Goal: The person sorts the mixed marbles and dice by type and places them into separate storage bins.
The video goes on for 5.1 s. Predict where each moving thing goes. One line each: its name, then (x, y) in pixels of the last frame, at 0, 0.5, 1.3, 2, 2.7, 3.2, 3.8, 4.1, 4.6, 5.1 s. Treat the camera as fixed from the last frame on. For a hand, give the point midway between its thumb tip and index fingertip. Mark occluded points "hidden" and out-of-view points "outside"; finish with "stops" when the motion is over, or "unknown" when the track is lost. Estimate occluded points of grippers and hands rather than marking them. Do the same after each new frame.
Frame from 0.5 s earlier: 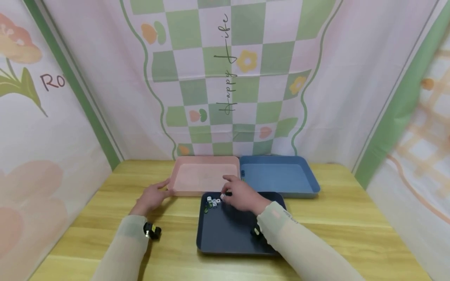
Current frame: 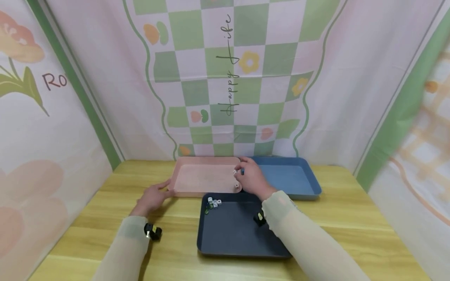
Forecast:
small white die: (219, 201) (219, 201) (219, 201) (219, 201) (219, 201) (221, 203) (221, 205) (220, 206) (220, 207) (229, 170)
right hand: (244, 172) (245, 169) (244, 172) (229, 200) (230, 203) (231, 205) (231, 206) (229, 207) (230, 208) (237, 172)

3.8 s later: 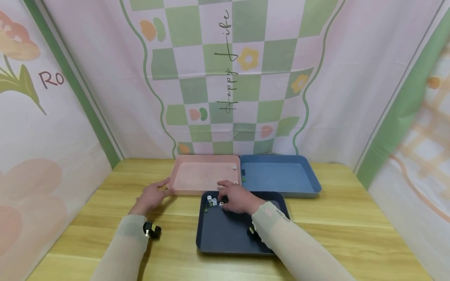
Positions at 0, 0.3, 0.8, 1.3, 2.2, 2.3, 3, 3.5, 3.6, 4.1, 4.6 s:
small white die: (221, 204) (219, 204) (220, 205) (227, 168) (237, 164) (238, 165) (231, 178) stops
right hand: (230, 205) (229, 206) (229, 207) (237, 171) (246, 164) (246, 163) (247, 164) (240, 171) (235, 176) (222, 198) (222, 201)

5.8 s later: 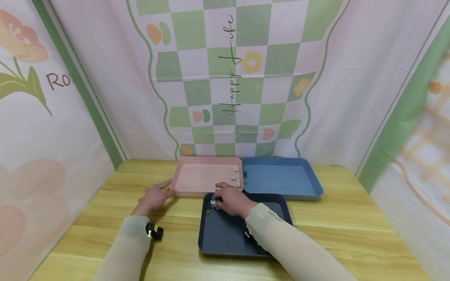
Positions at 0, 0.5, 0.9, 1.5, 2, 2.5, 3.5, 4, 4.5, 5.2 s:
small white die: (213, 202) (216, 189) (232, 168) (238, 167) (232, 175) stops
right hand: (222, 202) (226, 189) (241, 167) (246, 166) (247, 165) (247, 165) (233, 180) (228, 200) (229, 206) (230, 210)

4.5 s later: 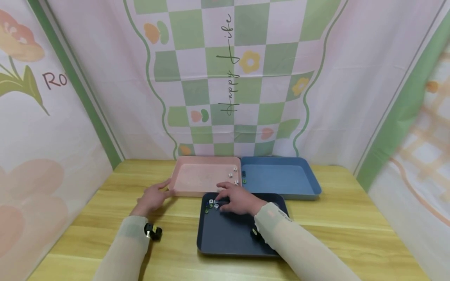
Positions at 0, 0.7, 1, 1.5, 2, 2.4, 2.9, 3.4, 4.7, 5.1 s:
small white die: (217, 206) (221, 209) (222, 209) (221, 209) (220, 209) (219, 207) (222, 191) (229, 174) (223, 176) (223, 176)
right hand: (227, 206) (229, 210) (230, 210) (230, 211) (230, 210) (229, 208) (231, 193) (238, 176) (242, 171) (232, 181)

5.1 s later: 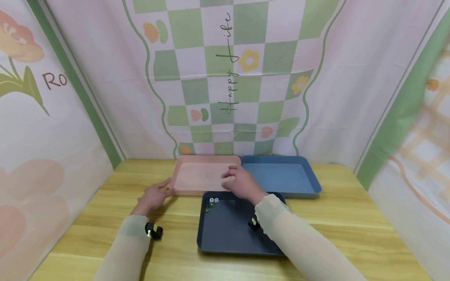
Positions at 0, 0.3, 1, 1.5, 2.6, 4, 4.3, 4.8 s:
small white die: (217, 200) (217, 200) (216, 201) (219, 204) (220, 205) (220, 192) (227, 177) (231, 169)
right hand: (232, 180) (227, 189) (225, 202) (228, 204) (228, 206) (229, 192) (236, 178) (240, 168)

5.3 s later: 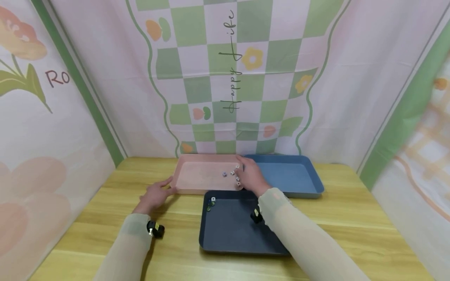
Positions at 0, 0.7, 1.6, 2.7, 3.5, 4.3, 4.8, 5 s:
small white die: (213, 199) (213, 199) (213, 199) (215, 199) (222, 201) stops
right hand: (245, 161) (251, 155) (227, 199) (227, 201) (230, 202) (229, 205) stops

